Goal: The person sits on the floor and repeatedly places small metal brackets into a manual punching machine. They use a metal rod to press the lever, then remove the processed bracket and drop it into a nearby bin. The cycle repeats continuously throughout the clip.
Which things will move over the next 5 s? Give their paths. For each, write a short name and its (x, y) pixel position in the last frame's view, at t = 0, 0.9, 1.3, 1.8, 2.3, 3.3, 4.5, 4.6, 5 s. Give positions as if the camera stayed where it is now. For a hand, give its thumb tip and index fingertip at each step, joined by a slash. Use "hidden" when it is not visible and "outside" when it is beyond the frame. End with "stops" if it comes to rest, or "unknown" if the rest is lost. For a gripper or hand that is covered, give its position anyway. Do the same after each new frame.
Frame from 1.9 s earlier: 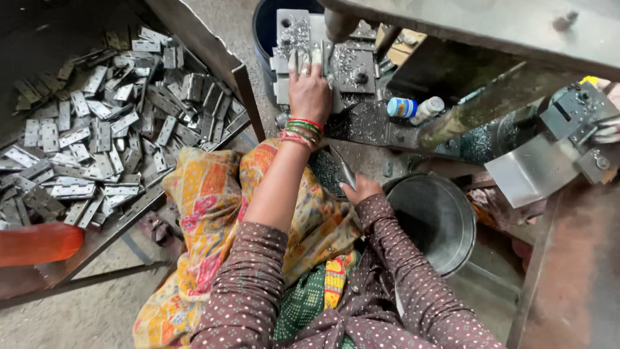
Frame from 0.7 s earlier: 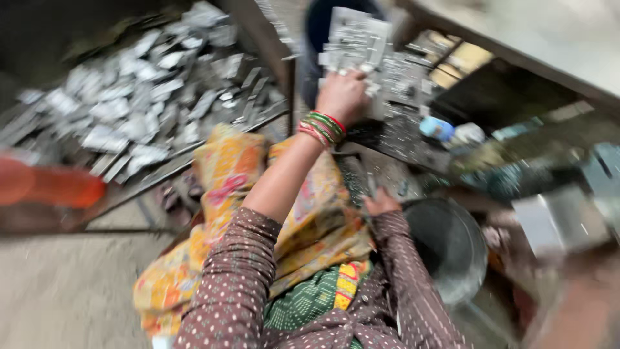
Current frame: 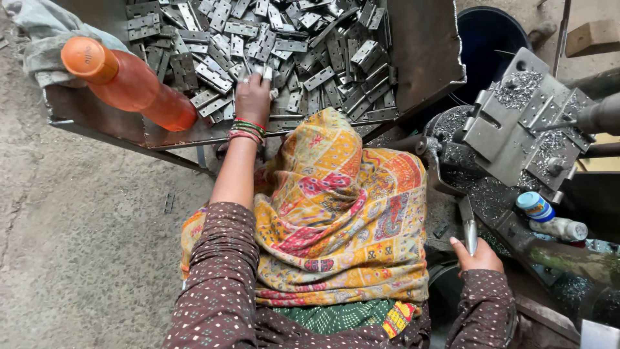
metal lever handle: (469, 229) (444, 217) (451, 212) (429, 216) (431, 218) (431, 220) (447, 212) stops
small steel hinge: (255, 71) (504, 150) (506, 133) (508, 125) (516, 114) (518, 104) (511, 176) (506, 158) (499, 137)
left hand: (265, 85)/(268, 76) (486, 177)/(491, 162) (488, 150)/(478, 149) (488, 142)/(485, 139) (490, 138)/(484, 137) (490, 128)/(485, 127) (489, 177)/(498, 167) (474, 167)/(484, 152) (471, 151)/(484, 126)
right hand: (452, 240)/(463, 251) (429, 227)/(447, 233) (432, 224)/(454, 232) (416, 227)/(431, 233) (418, 227)/(429, 233) (413, 229)/(422, 236) (433, 224)/(449, 232) stops

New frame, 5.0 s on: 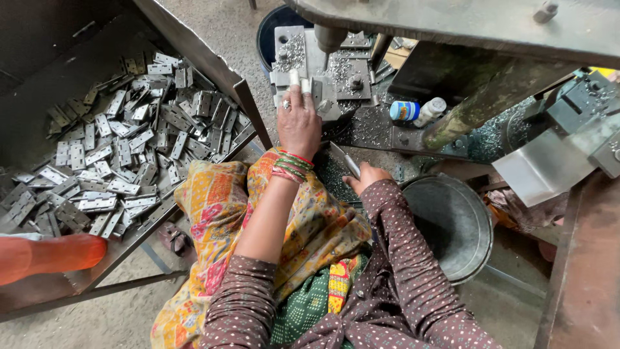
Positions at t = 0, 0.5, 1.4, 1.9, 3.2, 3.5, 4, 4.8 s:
metal lever handle: (349, 163) (351, 166) (350, 175) (352, 177) (382, 163) (385, 164) (371, 165) (354, 162)
small steel hinge: (313, 92) (320, 85) (321, 80) (318, 71) (311, 50) stops
small steel hinge: hidden hidden hidden hidden hidden (145, 136) (158, 110) (323, 87)
left hand: (312, 113)/(304, 92) (321, 103)/(320, 103) (322, 101)/(322, 101) (322, 101)/(321, 103) (168, 142)/(143, 130) (150, 137)/(151, 134) (154, 136)/(145, 120) (322, 106)/(320, 100)
right hand: (344, 179)/(363, 174) (347, 183)/(365, 179) (347, 190)/(362, 184) (344, 191)/(362, 184) (376, 180)/(391, 181) (379, 182)/(393, 184) (365, 180)/(380, 180) (346, 182)/(369, 174)

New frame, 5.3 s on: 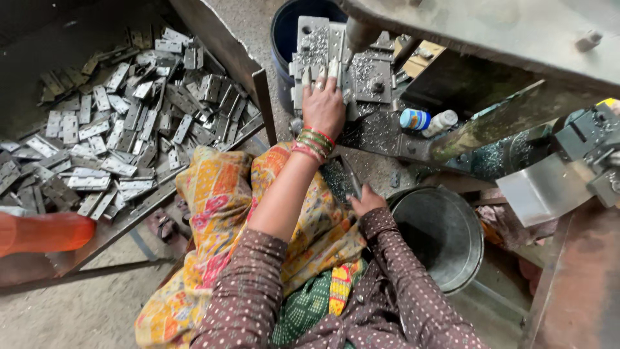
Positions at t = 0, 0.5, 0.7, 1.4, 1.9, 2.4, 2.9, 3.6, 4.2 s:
metal lever handle: (353, 181) (355, 181) (358, 171) (357, 169) (356, 167) (357, 169) (355, 175) (357, 174) (353, 180)
small steel hinge: (338, 78) (338, 67) (337, 66) (345, 110) (339, 86) (341, 85) (340, 79) (339, 65) (339, 59)
left hand: (337, 100)/(335, 96) (337, 91)/(335, 91) (336, 91)/(334, 94) (339, 127)/(338, 118) (339, 104)/(342, 89) (336, 105)/(334, 97) (338, 103)/(336, 101) (339, 88)/(336, 89) (339, 87)/(336, 87)

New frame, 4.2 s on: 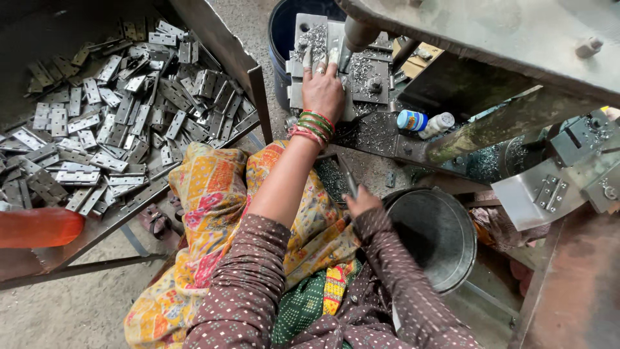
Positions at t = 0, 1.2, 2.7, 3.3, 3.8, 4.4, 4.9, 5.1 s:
metal lever handle: (349, 179) (376, 169) (350, 178) (349, 179) (348, 180) (349, 180) (350, 167) (350, 167)
small steel hinge: (337, 57) (336, 39) (336, 39) (336, 39) (336, 39) (336, 39) hidden hidden
small steel hinge: hidden (126, 112) (336, 76) (336, 74) (336, 65) (337, 54) (335, 58) (337, 63)
left hand: (336, 86)/(334, 85) (134, 125)/(134, 110) (336, 98)/(334, 96) (334, 100)/(332, 98) (335, 92)/(332, 94) (332, 79)/(330, 85) (336, 83)/(329, 77) (330, 85)/(327, 82)
right hand: (345, 195)/(357, 195) (369, 186)/(385, 188) (344, 191)/(359, 189) (340, 193)/(357, 186) (342, 192)/(357, 189) (342, 196)/(358, 191) (343, 189)/(365, 184) (343, 187)/(363, 181)

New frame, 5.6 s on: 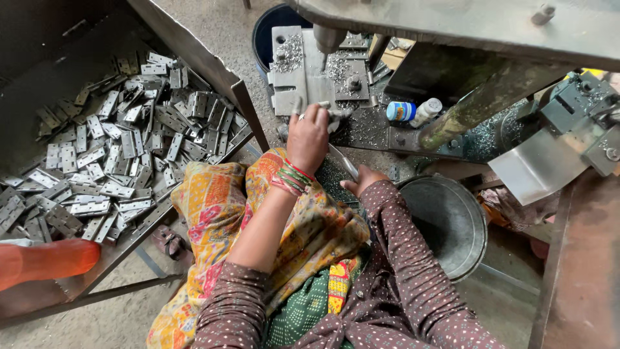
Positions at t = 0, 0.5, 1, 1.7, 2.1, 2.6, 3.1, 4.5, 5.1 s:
metal lever handle: (347, 165) (347, 165) (347, 173) (347, 178) (348, 178) (367, 162) (378, 164) (361, 166) (349, 161)
small steel hinge: (327, 112) (318, 90) (319, 83) (316, 73) (316, 62) (312, 53) stops
small steel hinge: hidden hidden hidden hidden hidden hidden (142, 141) (223, 95) (324, 104)
left hand: (323, 120)/(326, 111) (310, 105)/(303, 94) (321, 103)/(318, 100) (319, 97)/(317, 99) (319, 86)/(318, 88) (249, 107)/(240, 99) (166, 156)/(154, 145) (206, 118)/(204, 102) (324, 129)/(318, 114)
right hand: (342, 185)/(360, 177) (341, 183)/(360, 177) (345, 191)/(361, 190) (344, 191)/(358, 186) (343, 190)/(358, 187) (362, 178)/(379, 176) (373, 182)/(387, 184) (354, 180)/(372, 176) (344, 180)/(366, 173)

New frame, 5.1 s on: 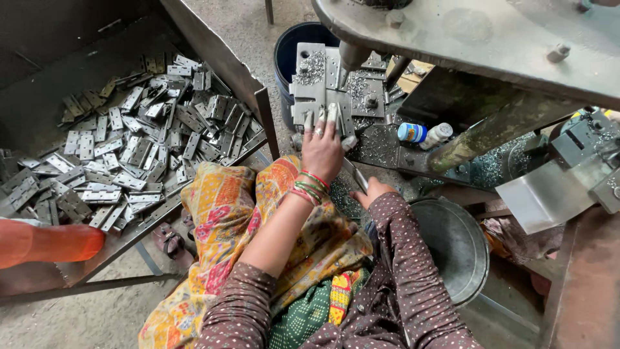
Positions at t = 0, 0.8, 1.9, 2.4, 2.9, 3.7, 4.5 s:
metal lever handle: (357, 176) (358, 186) (356, 188) (357, 181) (356, 176) (355, 176) (353, 193)
small steel hinge: (339, 118) (336, 96) (334, 75) (338, 103) (341, 109) (323, 104) (337, 97)
left hand: (337, 142)/(332, 127) (339, 114)/(333, 104) (335, 101)/(333, 99) (338, 138)/(335, 130) (339, 140)/(331, 122) (320, 122)/(316, 100) (336, 119)/(334, 118)
right hand: (351, 194)/(372, 189) (351, 201)/(365, 198) (353, 203)/(367, 203) (349, 196)/(370, 192) (348, 195)/(370, 189) (348, 193)/(369, 190) (348, 207)/(362, 204)

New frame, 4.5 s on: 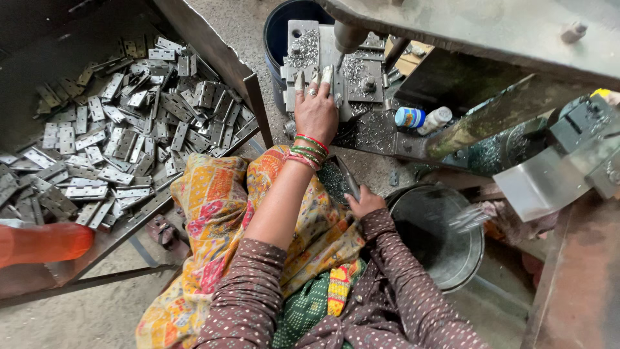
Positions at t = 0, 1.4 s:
metal lever handle: (350, 180) (364, 172)
small steel hinge: (331, 81) (331, 58)
left hand: (331, 105)/(329, 103) (317, 102)/(316, 97)
right hand: (344, 195)/(359, 191) (356, 186)/(375, 182)

